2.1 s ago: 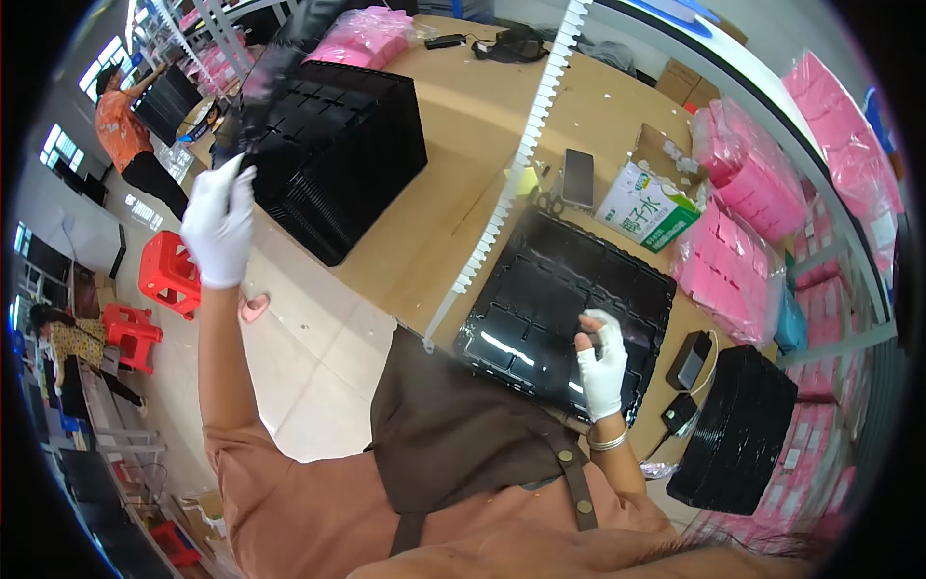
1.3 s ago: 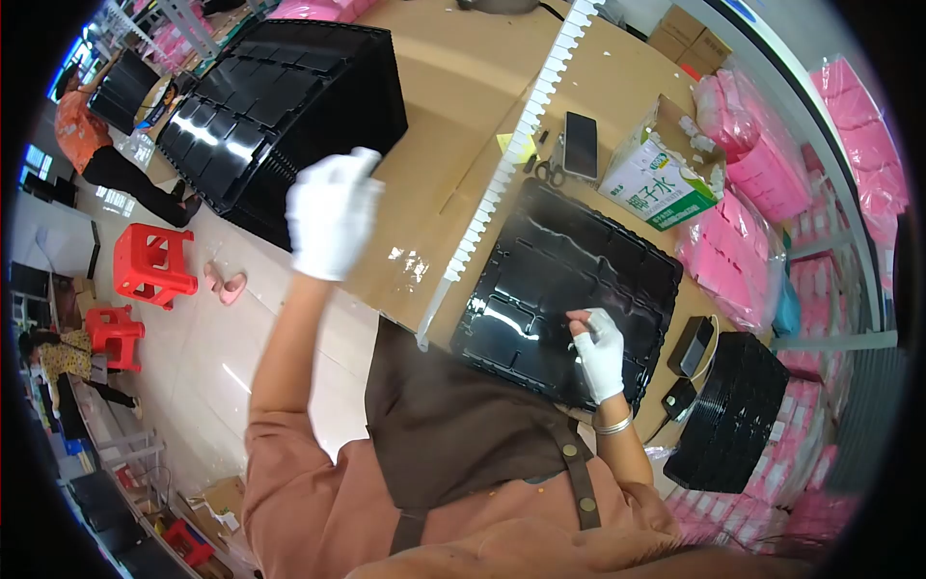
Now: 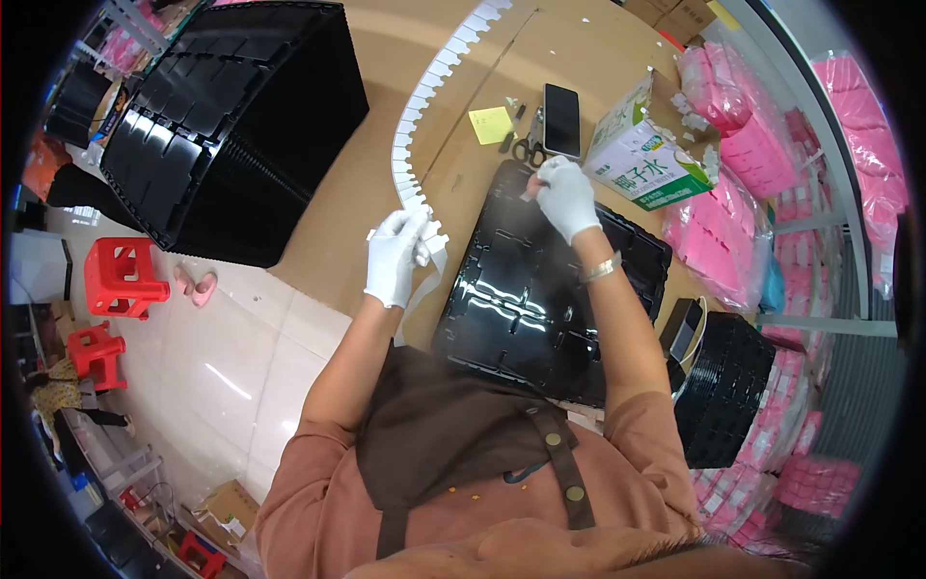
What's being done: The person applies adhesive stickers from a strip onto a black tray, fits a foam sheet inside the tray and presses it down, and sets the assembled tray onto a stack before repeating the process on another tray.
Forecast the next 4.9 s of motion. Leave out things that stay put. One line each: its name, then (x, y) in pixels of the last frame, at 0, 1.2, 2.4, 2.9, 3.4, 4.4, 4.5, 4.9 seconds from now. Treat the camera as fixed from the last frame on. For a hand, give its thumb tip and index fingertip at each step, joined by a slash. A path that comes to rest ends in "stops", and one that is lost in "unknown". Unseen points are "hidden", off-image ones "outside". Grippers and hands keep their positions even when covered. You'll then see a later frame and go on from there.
white sticker strip: (408, 123) (390, 179) (479, 124) (513, 148) (477, 154) (447, 140) (460, 137) (490, 128)
left hand: (423, 212)/(430, 216) (416, 251)/(425, 253) (478, 238)/(476, 223) (519, 267)/(519, 266) (455, 250)/(462, 237) (446, 256)/(449, 248) (449, 256)/(451, 252) (403, 266)/(381, 246)
right hand: (533, 192)/(538, 192) (474, 338)/(474, 333) (657, 259)/(658, 261) (524, 288)/(524, 278) (634, 344)/(638, 341) (658, 303)/(658, 304) (659, 264)/(658, 263) (661, 255)/(659, 254)

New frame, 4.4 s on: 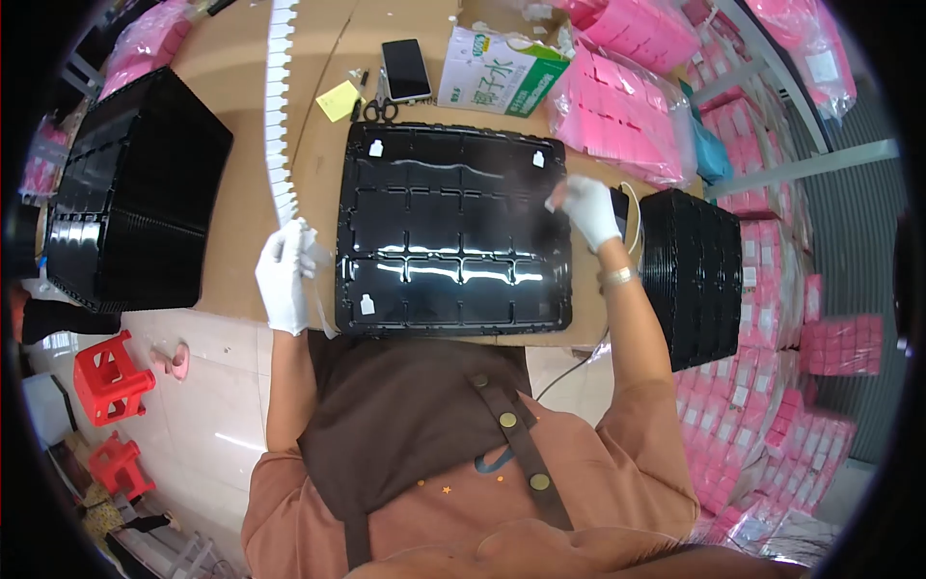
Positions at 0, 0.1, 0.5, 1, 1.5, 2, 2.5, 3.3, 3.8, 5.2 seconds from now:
white sticker strip: (276, 130) (289, 122) (304, 99) stops
small white sticker: (538, 159) (538, 159) (539, 158) (531, 140) (541, 151) (540, 158) (538, 160) (538, 161) hidden hidden
left hand: (295, 228)/(302, 222) (303, 228)/(309, 225) (280, 256)/(260, 246) (290, 270)/(276, 259) (279, 271)/(276, 261) (285, 272)/(282, 260) (287, 273)/(283, 261) stops
right hand: (558, 200)/(558, 200) (550, 162)/(549, 162) (549, 152)/(548, 152) (537, 137)/(534, 138) (553, 144)/(551, 144) (540, 161)/(544, 154) (547, 157)/(549, 153) (545, 157)/(545, 155) (383, 144)/(385, 143) (370, 299)/(366, 301)

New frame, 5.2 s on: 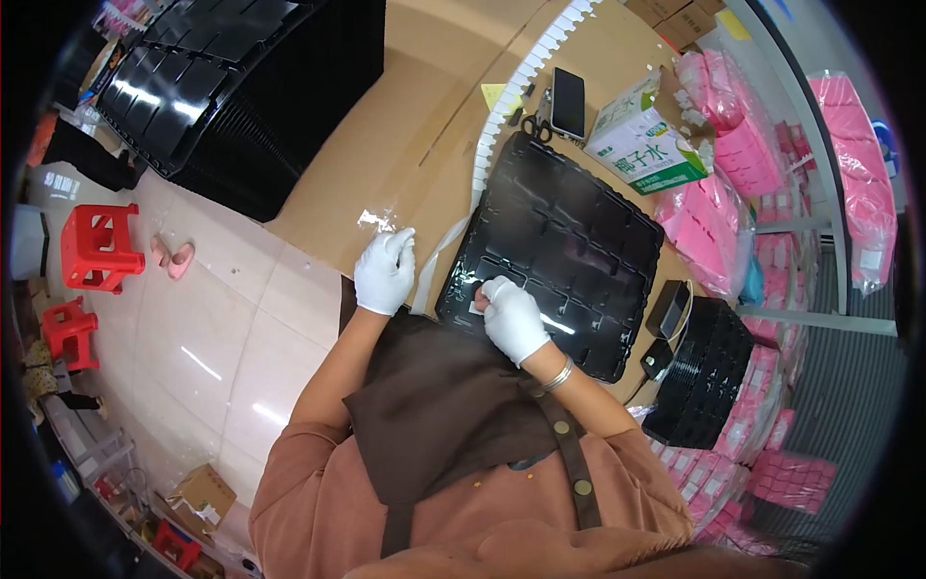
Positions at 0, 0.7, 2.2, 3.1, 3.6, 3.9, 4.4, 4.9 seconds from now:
pink foam sheet: (706, 232) (706, 232) (706, 232) (706, 232) (706, 232) (706, 232) (704, 214) (576, 234)
left hand: (410, 244)/(410, 234) (403, 243)/(403, 232) (371, 407)/(357, 384) (470, 356)/(475, 332) outside (584, 412)/(595, 392) (604, 264)/(599, 267) (548, 230)/(543, 231)
right hand: (488, 302)/(484, 302) (684, 124)/(690, 116) (535, 468)/(548, 442) (789, 505)/(791, 481) (739, 565)/(729, 555) (716, 239)/(718, 235) (694, 263)/(700, 249) (661, 297)/(670, 274)

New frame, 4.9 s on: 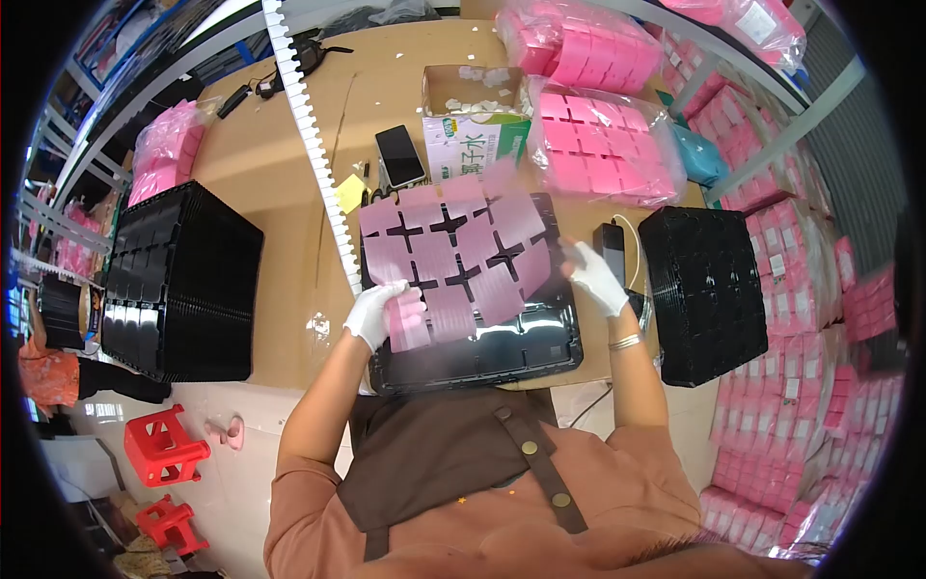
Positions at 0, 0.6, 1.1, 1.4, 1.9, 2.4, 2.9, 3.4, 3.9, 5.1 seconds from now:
black plastic tray: (472, 297) (472, 297) (472, 297) (472, 297) (472, 297) (472, 297) (472, 297) (472, 297) (464, 283) (136, 287)
pink foam sheet: (457, 261) (463, 290) (466, 292) (464, 288) (464, 288) (464, 288) (464, 288) (464, 288) (461, 285) hidden
left hand: (401, 283)/(407, 284) (401, 351)/(372, 320) (393, 347)/(372, 319) (375, 342)/(350, 317) (428, 274)/(409, 237) (415, 256)/(397, 238) (396, 396)/(404, 369) (374, 369)/(374, 361) (373, 337)/(376, 338) (161, 335)/(156, 327)
right hand: (557, 264)/(568, 231) (547, 318)/(552, 322) (554, 319)/(554, 327) (575, 297)/(590, 287) (501, 249)/(526, 211) (499, 242)/(522, 210) (540, 372)/(536, 354) (569, 337)/(573, 338) (594, 296)/(591, 312) (459, 283)/(459, 286)

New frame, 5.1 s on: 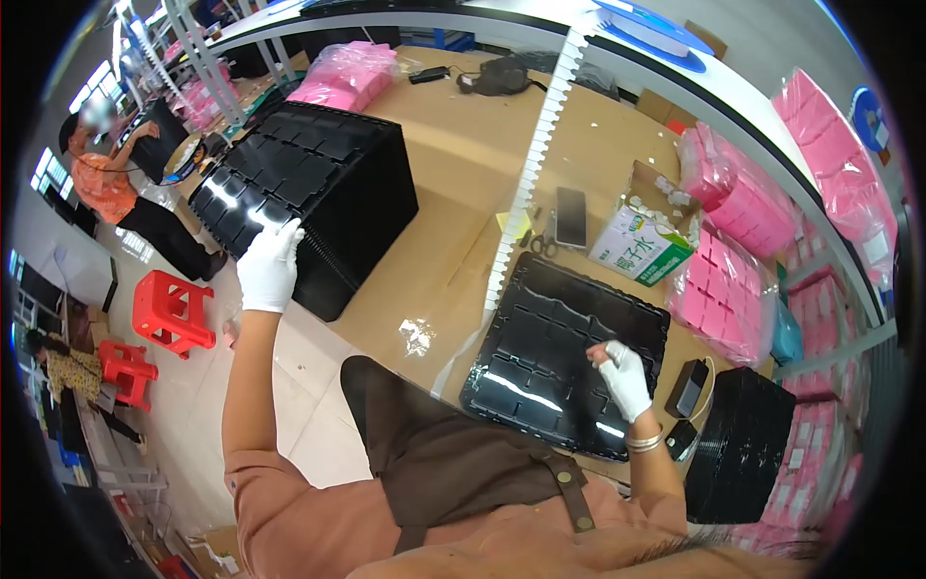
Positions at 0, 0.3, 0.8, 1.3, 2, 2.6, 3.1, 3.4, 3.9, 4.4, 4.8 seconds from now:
white sticker strip: (531, 174) (531, 174) (570, 153) (375, 136) (496, 222) (509, 222) (482, 255) (472, 257) (468, 246) (515, 243) (505, 212)
blue sticker reel: (648, 35) (648, 35) (649, 24) (651, 29) (668, 66) (668, 66) (668, 66) (668, 66) (668, 66) hidden hidden
left hand: (297, 235)/(295, 225) (328, 227)/(323, 206) (481, 282)/(483, 289) (184, 339)/(194, 349) (359, 297)/(386, 293) (409, 287)/(426, 289) (391, 301)/(410, 297) (382, 303)/(401, 298) (355, 300)/(379, 289) (446, 346)/(449, 346) (459, 335)/(462, 332)
right hand: (595, 353)/(590, 355) (625, 322)/(623, 320) (691, 27)/(692, 15) (698, 51)/(685, 23) outside outside/(476, 570) (512, 550)/(507, 542) (476, 472)/(468, 465) (427, 363)/(425, 361) (460, 356)/(459, 353) (478, 353)/(479, 351)

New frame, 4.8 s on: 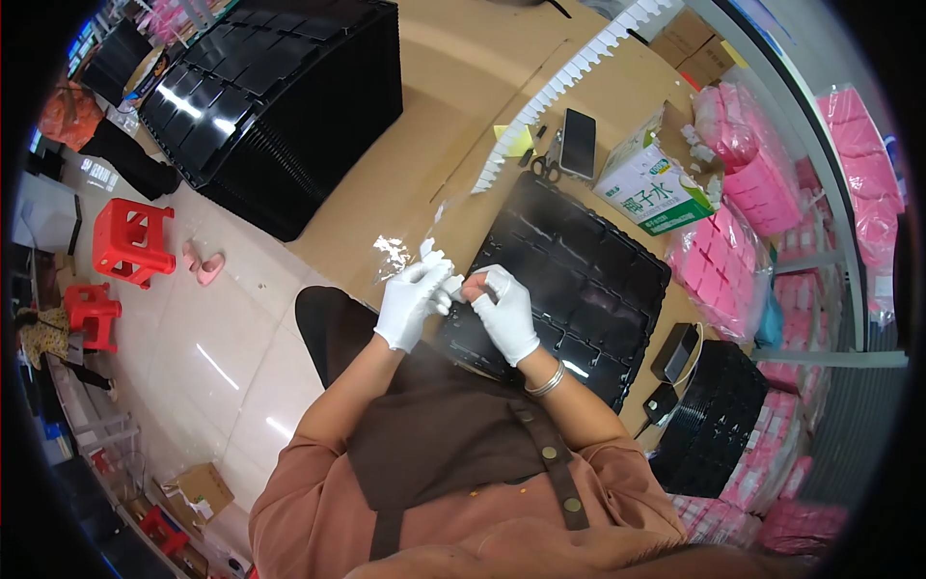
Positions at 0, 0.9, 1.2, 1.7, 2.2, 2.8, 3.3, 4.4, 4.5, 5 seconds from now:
white sticker strip: (521, 123) (518, 142) (507, 158) (480, 169) (507, 179) (515, 162) (533, 173) (503, 201) (511, 195) (510, 181)
small white sticker: (459, 292) (538, 202) stops
small white sticker: hidden hidden (445, 302) (473, 336) stops
small white sticker: hidden hidden hidden hidden (452, 325) (657, 281) stops
left hand: (446, 267)/(448, 263) (426, 269)/(429, 273) (427, 272)/(437, 269) (402, 280)/(407, 285) (433, 294)/(444, 297) (447, 264)/(455, 263) (497, 293)/(500, 297) (460, 300)/(462, 297) stops
right hand: (467, 292)/(468, 288) (442, 285)/(442, 281) (455, 307)/(458, 303) (482, 329)/(484, 325) (454, 315)/(454, 310) (667, 277)/(666, 275) (525, 313)/(532, 297) (612, 388)/(612, 387) (615, 391)/(614, 391) (662, 279)/(662, 276)

